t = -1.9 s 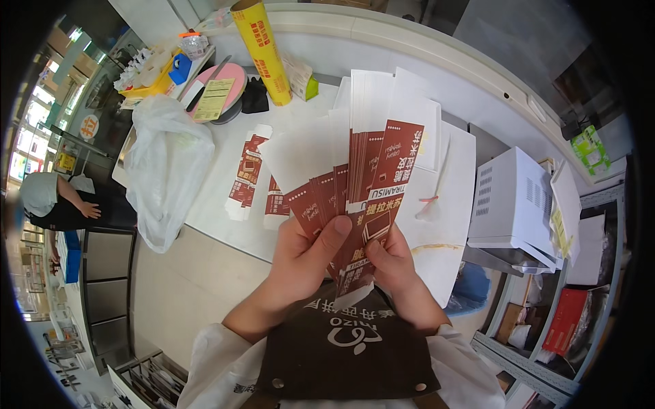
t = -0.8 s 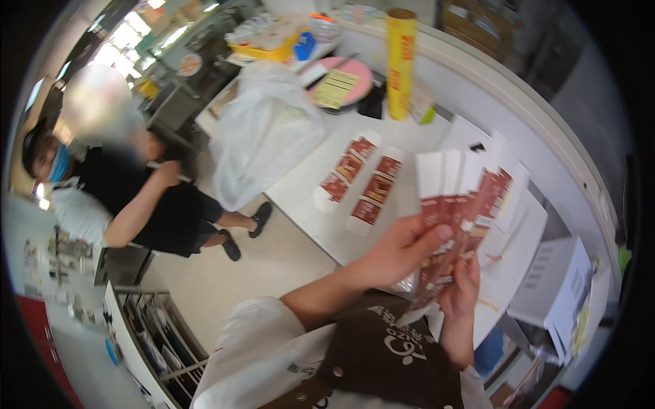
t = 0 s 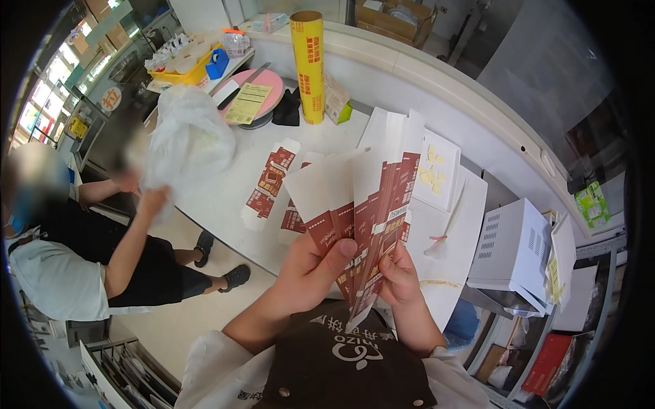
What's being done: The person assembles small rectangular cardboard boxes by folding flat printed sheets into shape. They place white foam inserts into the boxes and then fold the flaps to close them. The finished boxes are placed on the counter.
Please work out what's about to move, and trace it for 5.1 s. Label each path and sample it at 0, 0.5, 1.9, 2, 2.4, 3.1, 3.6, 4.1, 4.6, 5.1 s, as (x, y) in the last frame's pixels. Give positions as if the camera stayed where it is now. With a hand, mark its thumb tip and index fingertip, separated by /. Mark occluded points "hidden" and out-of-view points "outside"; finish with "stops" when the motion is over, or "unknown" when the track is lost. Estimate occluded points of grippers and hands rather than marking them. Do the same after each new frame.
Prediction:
thick stack of flat red printed box sheets: (366, 215) (363, 203) (374, 259) (388, 260) (411, 263) (386, 234) (394, 236) (387, 229) (379, 234) (379, 234)
small uneven pile of red printed box sheets: (270, 183) (270, 183) (270, 183) (270, 183) (270, 183) (270, 183) (270, 183) (269, 172) (262, 165) (262, 165)
left hand: (349, 242)/(369, 227) (346, 232)/(366, 219) (387, 221)/(385, 206) (365, 216)/(363, 203) (276, 255)/(280, 256) (261, 228)/(266, 230) (255, 226)/(261, 229) (268, 213)/(251, 198) (257, 212)/(248, 201) (246, 205)/(257, 201)
right hand: (384, 258)/(370, 223) (381, 251)/(371, 220) (382, 287)/(377, 260) (389, 274)/(388, 257) (403, 264)/(409, 257) (380, 253)/(407, 238) (392, 254)/(411, 241) (382, 245)/(399, 231) (277, 243)/(278, 228) (278, 206)/(287, 200)

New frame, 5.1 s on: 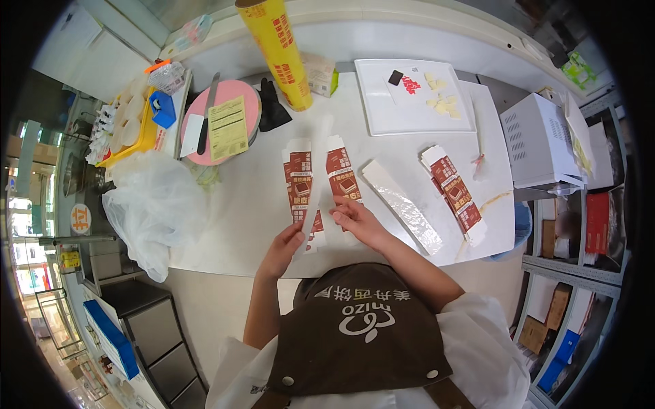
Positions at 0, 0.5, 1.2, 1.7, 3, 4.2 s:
red and white tiramisu box sleeve: (317, 184) (356, 184) (367, 214) (308, 216) (315, 245) (323, 241)
left hand: (303, 235)/(307, 222) (325, 252)/(317, 219) (300, 228)/(299, 217) (237, 208)/(253, 175) (300, 213)/(293, 216) (331, 262)/(320, 220)
right hand: (336, 216)/(335, 202) (341, 220)/(336, 179) (420, 184)/(403, 191) (377, 213)/(375, 223) (335, 250)/(348, 246) (331, 221)/(336, 227)

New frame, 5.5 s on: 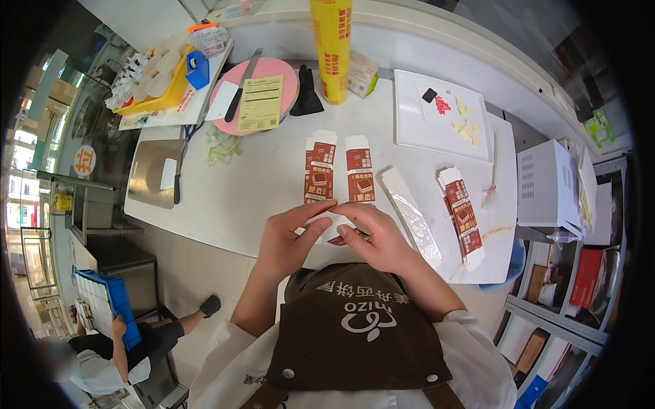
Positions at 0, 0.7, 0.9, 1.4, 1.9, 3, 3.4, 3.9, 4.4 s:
small uneven pile of red printed box sheets: (319, 176) (319, 176) (319, 176) (319, 176) (319, 176) (325, 175) (344, 182) (347, 186) (352, 185)
small neat pile of red printed box sheets: (360, 180) (360, 180) (360, 180) (360, 180) (360, 180) (360, 180) (360, 180) (379, 192) (383, 188)
plastic-wrapped pack of box sheets: (410, 216) (410, 216) (410, 216) (410, 216) (410, 216) (447, 210) (450, 215) stops
red and white tiramisu box sleeve: (334, 225) (351, 223) (362, 223) (381, 217) (323, 234) (287, 229) stops
left hand: (326, 222)/(329, 200) (335, 245)/(342, 197) (354, 235)/(342, 193) (351, 204)/(352, 197) (324, 227)/(314, 221) (332, 208)/(316, 190) (344, 206)/(318, 192) (336, 198)/(326, 202) (352, 204)/(349, 202)
right hand: (342, 230)/(336, 211) (363, 211)/(353, 199) (387, 226)/(373, 213) (416, 229)/(406, 217) (395, 226)/(391, 213) (444, 226)/(455, 205) (430, 230)/(441, 209) (377, 204)/(377, 200) (378, 204)/(377, 200)

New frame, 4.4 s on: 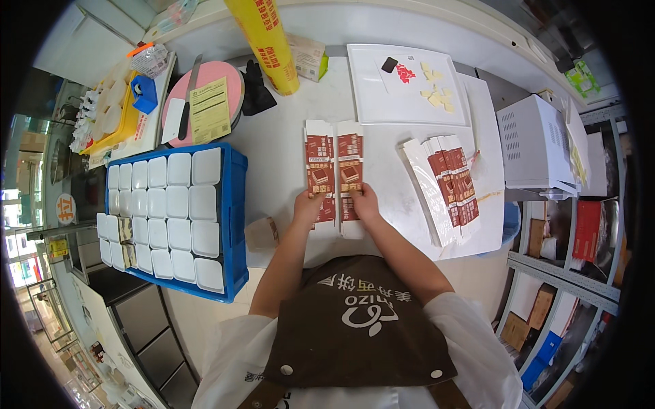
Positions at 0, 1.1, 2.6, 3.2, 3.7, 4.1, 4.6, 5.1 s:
small neat pile of red printed box sheets: (350, 176) (336, 187) hidden hidden hidden hidden hidden hidden
plastic-wrapped pack of box sheets: (428, 191) (428, 191) (408, 188) (498, 170) stops
red and white tiramisu box sleeve: hidden hidden hidden hidden hidden (461, 172) (310, 251) (271, 290)
left hand: (324, 194)/(322, 192) (322, 194)/(319, 189) (408, 204)/(385, 178) (469, 221)/(462, 212) (418, 233)/(410, 225) (396, 235)/(386, 225) (248, 242)/(257, 229) (192, 275)/(203, 280)
right hand: (351, 189)/(350, 185) (329, 192)/(336, 181) (451, 195)/(454, 182) (489, 180)/(502, 162) (448, 197)/(458, 179) (462, 189)/(466, 171) (376, 262)/(361, 238) (357, 270)/(331, 257)

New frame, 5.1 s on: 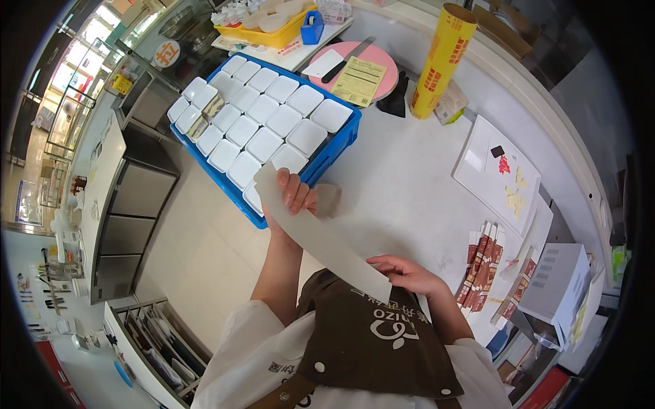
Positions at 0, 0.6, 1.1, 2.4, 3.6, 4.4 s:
red and white tiramisu box sleeve: (319, 239) (370, 253) (391, 247) (399, 254) (405, 234) (393, 226)
left hand: (269, 175)/(280, 184) (361, 199)/(358, 210) (397, 222)/(386, 225) (403, 227)/(392, 234) (402, 258)/(413, 213) (404, 244)/(416, 188)
right hand: (389, 277)/(376, 253) (409, 251)/(405, 233) (407, 260)/(412, 226) (414, 248)/(417, 227) (433, 224)/(431, 208) (414, 245)/(411, 229)

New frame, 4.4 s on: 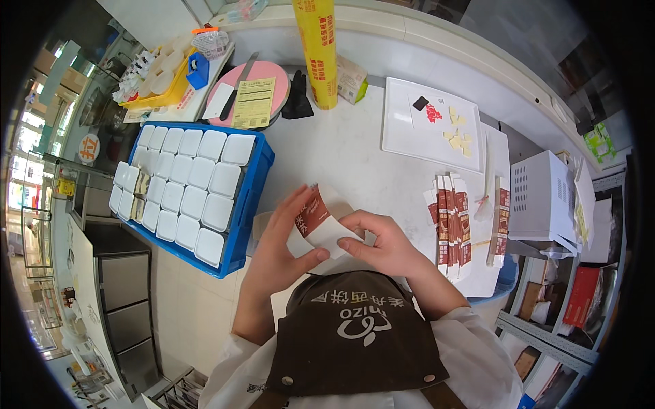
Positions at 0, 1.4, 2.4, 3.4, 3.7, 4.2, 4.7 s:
red and white tiramisu box sleeve: (322, 233) (320, 206) (332, 232) (347, 191) stops
flat red and white tiramisu box sheet: hidden hidden hidden (457, 222) (461, 223) (451, 222) (439, 229)
left hand: (331, 250)/(316, 194) (303, 227)/(282, 186) (323, 230)/(324, 203) (344, 228)/(335, 221) (396, 240)/(393, 234) (448, 218)/(441, 208) (431, 200)/(432, 192)
right hand: (344, 245)/(337, 231) (350, 239)/(341, 232) (363, 226)/(358, 214) (455, 242)/(467, 229) (461, 240)/(465, 230) (457, 254)/(460, 232) (452, 272)/(451, 243)

